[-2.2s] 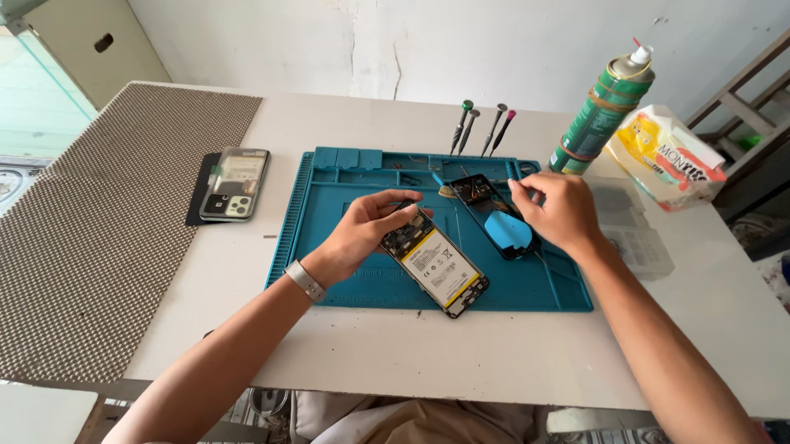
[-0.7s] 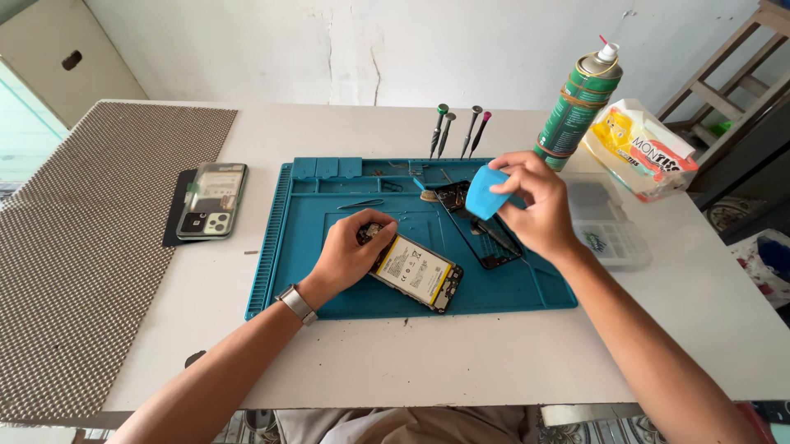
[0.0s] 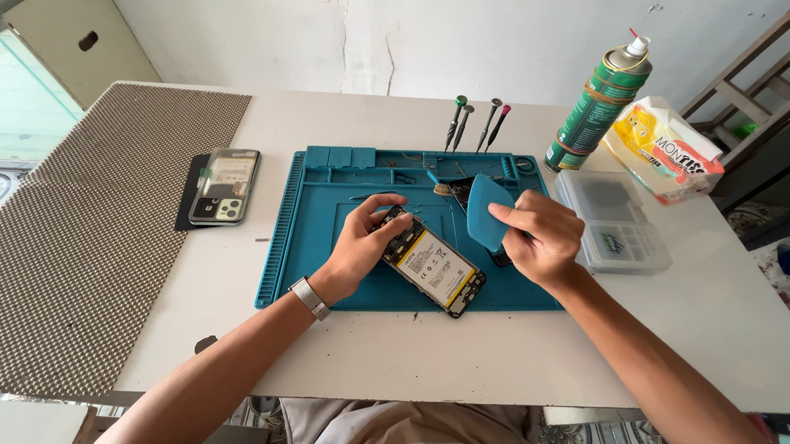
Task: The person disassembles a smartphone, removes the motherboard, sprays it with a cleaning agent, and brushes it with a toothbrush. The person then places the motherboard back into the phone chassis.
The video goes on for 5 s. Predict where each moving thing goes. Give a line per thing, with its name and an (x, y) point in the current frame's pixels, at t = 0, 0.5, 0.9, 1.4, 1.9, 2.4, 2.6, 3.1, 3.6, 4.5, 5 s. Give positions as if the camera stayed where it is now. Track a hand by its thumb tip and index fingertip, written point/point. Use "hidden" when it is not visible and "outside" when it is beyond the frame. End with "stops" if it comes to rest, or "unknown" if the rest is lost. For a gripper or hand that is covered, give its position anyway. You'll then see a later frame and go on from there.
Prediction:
blue plastic pry tool: (489, 212) (470, 208) (455, 207) (462, 205) (461, 208) (469, 202) (470, 202) (468, 205) (466, 206) (464, 206) (478, 206)
phone motherboard: (400, 232) (398, 233) (407, 221) (415, 222) (416, 222) stops
left hand: (407, 218)/(408, 203) (410, 225)/(408, 206) (415, 226)/(421, 213) (431, 257)/(425, 210) (435, 260)/(430, 213) (442, 275)/(437, 225) (443, 277)/(437, 227) (444, 278)/(439, 231) (442, 271)/(438, 229) (415, 225)/(429, 225) (415, 227)/(430, 229)
right hand: (514, 210)/(496, 207) (472, 249)/(476, 197) (468, 218)/(472, 185) (471, 211)/(471, 190) (469, 213)/(465, 190) (478, 204)/(475, 171) (478, 204)/(474, 172) (478, 205)/(471, 181) (475, 205)/(470, 185) (477, 201)/(470, 193) (499, 186)/(491, 195)

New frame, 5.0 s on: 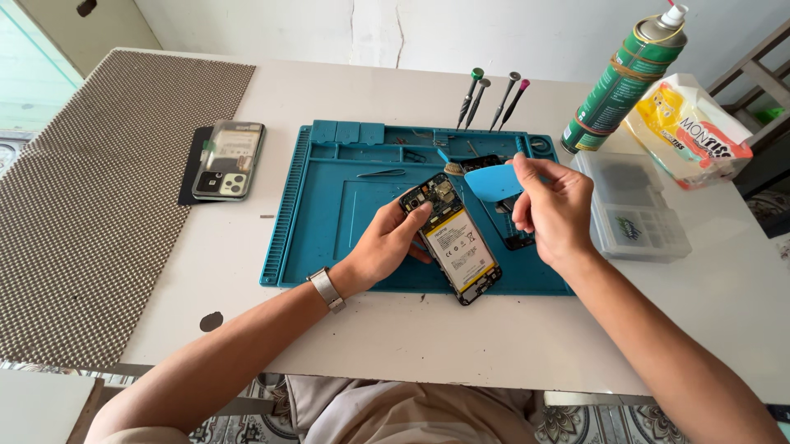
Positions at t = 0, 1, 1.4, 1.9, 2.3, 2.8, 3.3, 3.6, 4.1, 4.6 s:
opened smartphone chassis with battery: (451, 239) (452, 239) (448, 239) (439, 238) (438, 242) (439, 263) stops
blue plastic pry tool: (494, 183) (476, 176) (468, 182) (478, 178) (499, 172) (481, 200) (478, 205) (477, 205) (476, 210) (475, 211)
phone motherboard: (433, 199) (432, 200) (429, 199) (424, 192) (429, 196) (440, 217) stops
left hand: (426, 204)/(441, 207) (430, 204)/(443, 209) (424, 201)/(438, 209) (414, 194)/(427, 203) (418, 198)/(425, 207) (433, 211)/(438, 217) stops
right hand: (517, 162)/(508, 171) (485, 188)/(485, 174) (495, 191)/(492, 177) (495, 187)/(490, 172) (499, 181)/(511, 175) (482, 195)/(487, 184) (473, 201)/(475, 184) (471, 201)/(476, 185) (470, 206)/(474, 188) (468, 208)/(472, 188)

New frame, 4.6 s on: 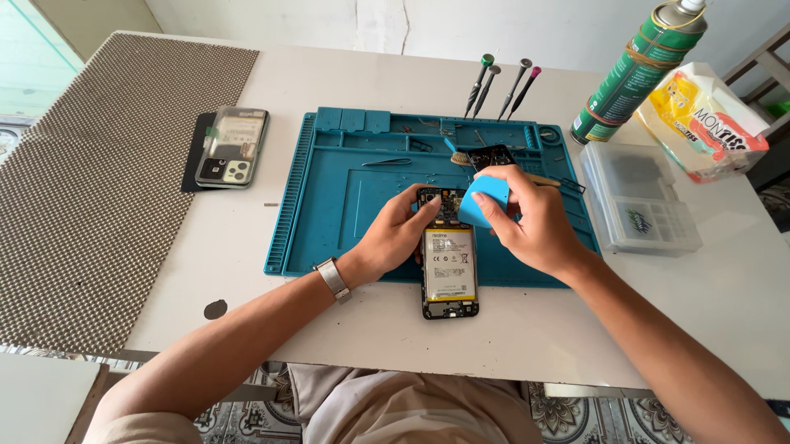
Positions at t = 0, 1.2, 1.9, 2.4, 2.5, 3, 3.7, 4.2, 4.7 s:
opened smartphone chassis with battery: (448, 254) (443, 262) (444, 261) (445, 262) (445, 262) (445, 266) (446, 260) (446, 257) (451, 232)
blue plastic pry tool: (483, 202) (479, 205) (477, 206) (470, 208) (470, 208) (468, 213) (489, 203) (488, 204) (523, 188)
phone motherboard: (446, 206) (445, 214) (446, 213) (438, 209) (438, 208) (437, 210) (448, 213) (449, 210) (443, 188)
right hand: (475, 199)/(480, 178) (474, 196)/(476, 204) (476, 199)/(479, 206) (468, 205)/(468, 203) (468, 205)/(468, 205) (464, 200)/(466, 216) (486, 196)/(492, 204) (483, 191)/(488, 207) (517, 169)/(536, 171)

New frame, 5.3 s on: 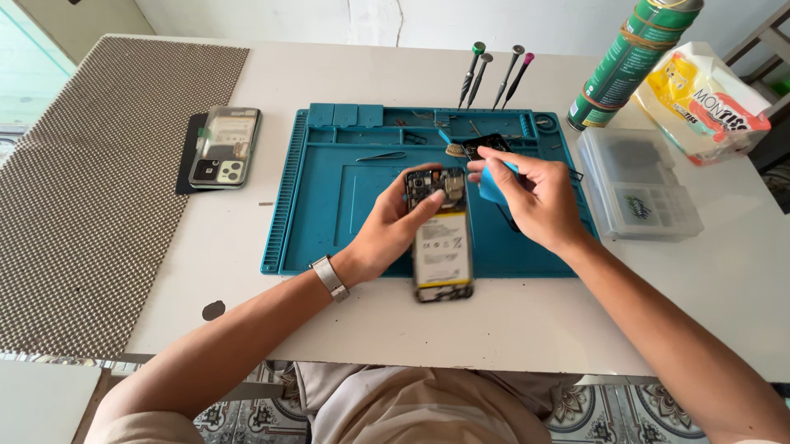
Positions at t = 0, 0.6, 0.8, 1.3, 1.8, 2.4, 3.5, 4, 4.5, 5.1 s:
opened smartphone chassis with battery: (439, 234) (424, 248) (423, 250) (424, 249) (436, 257) (439, 258) (436, 259) (441, 258) (438, 257) (435, 269)
blue plastic pry tool: (495, 183) (497, 185) (494, 188) (490, 194) (485, 196) (487, 188) stops
phone motherboard: (436, 189) (435, 204) (436, 204) (434, 204) (432, 209) (432, 209) (430, 210) (434, 210) (431, 211) (436, 222)
left hand: (439, 197)/(444, 171) (444, 205)/(436, 212) (445, 207)/(438, 212) (441, 207)/(437, 210) (444, 216)/(428, 210) (444, 218)/(427, 210) (446, 217)/(441, 200) (447, 219)/(443, 206) (444, 214)/(441, 206) (451, 227)/(452, 216)
right hand: (490, 162)/(477, 147) (513, 150)/(498, 144) (509, 154)/(492, 150) (498, 158)/(489, 160) (497, 156)/(486, 162) (503, 144)/(482, 164) (500, 147)/(486, 159) (505, 140)/(486, 158) (501, 146)/(486, 157) (485, 150)/(479, 166)

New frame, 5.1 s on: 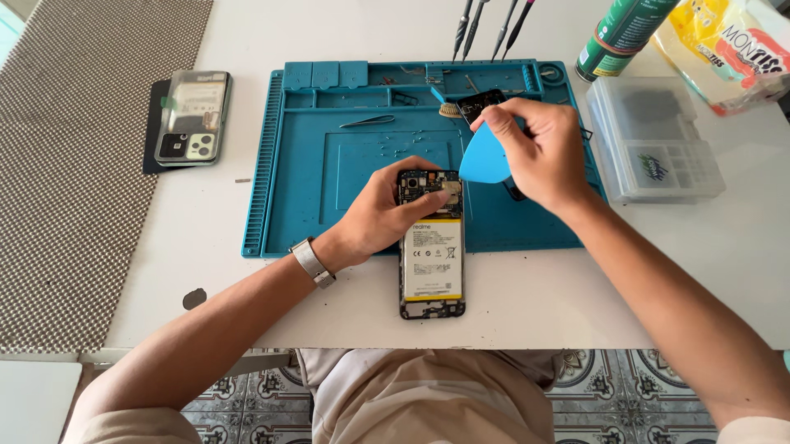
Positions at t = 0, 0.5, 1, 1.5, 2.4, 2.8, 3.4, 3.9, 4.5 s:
blue plastic pry tool: (486, 154) (490, 166) (491, 157) (506, 206) (497, 212) (491, 215) (509, 209) (504, 214) (510, 219)
left hand: (446, 198)/(448, 185) (452, 211)/(455, 199) (447, 201)/(449, 191) (442, 193)/(440, 183) stops
right hand: (484, 110)/(477, 128) (486, 113)/(476, 147) (504, 95)/(481, 134) (468, 168)/(471, 171) (459, 176)/(462, 175) (458, 177)/(462, 175) (469, 186)/(456, 173) (467, 182)/(464, 174) (467, 183)/(471, 182)

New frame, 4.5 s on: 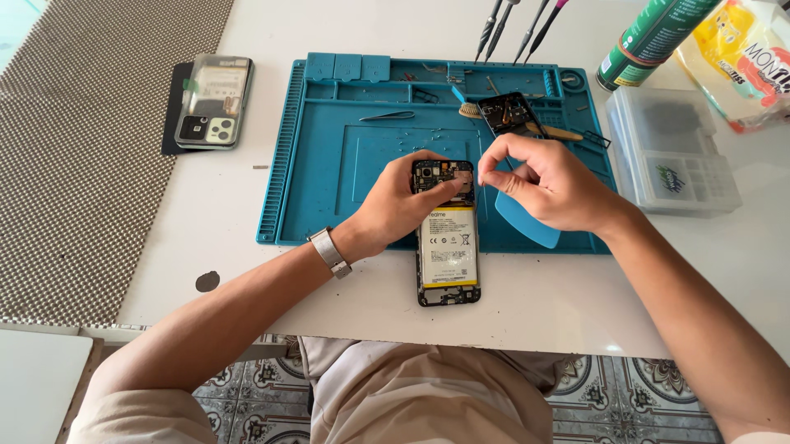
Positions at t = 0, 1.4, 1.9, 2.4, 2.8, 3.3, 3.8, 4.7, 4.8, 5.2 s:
opened smartphone chassis with battery: (447, 233) (461, 231) (446, 226) (404, 181) (407, 182) (495, 143) (386, 132) (387, 164) (388, 163) (385, 185)
blue plastic pry tool: (527, 220) (521, 240) (509, 241) (497, 211) (489, 196) stops
phone motherboard: (444, 181) (452, 173) (445, 168) (407, 124) (435, 131) (466, 139) (494, 146) (478, 155) (479, 155) (486, 149)
left hand: (458, 186)/(454, 179) (420, 141)/(453, 128) (409, 135)/(448, 117) (379, 83)/(434, 108) (418, 79)/(447, 105) (543, 158)/(488, 113) (369, 29)/(417, 70) (339, 114)/(343, 97) (371, 175)/(332, 112) (367, 225)/(338, 143)
right hand: (486, 182)/(490, 181) (470, 218)/(454, 195) (461, 214)/(449, 192) (469, 161)/(475, 153) (479, 165)/(483, 112) (522, 136)/(461, 146) (517, 128)/(462, 141) (494, 133)/(454, 151) (494, 133)/(453, 151) (499, 129)/(462, 144)

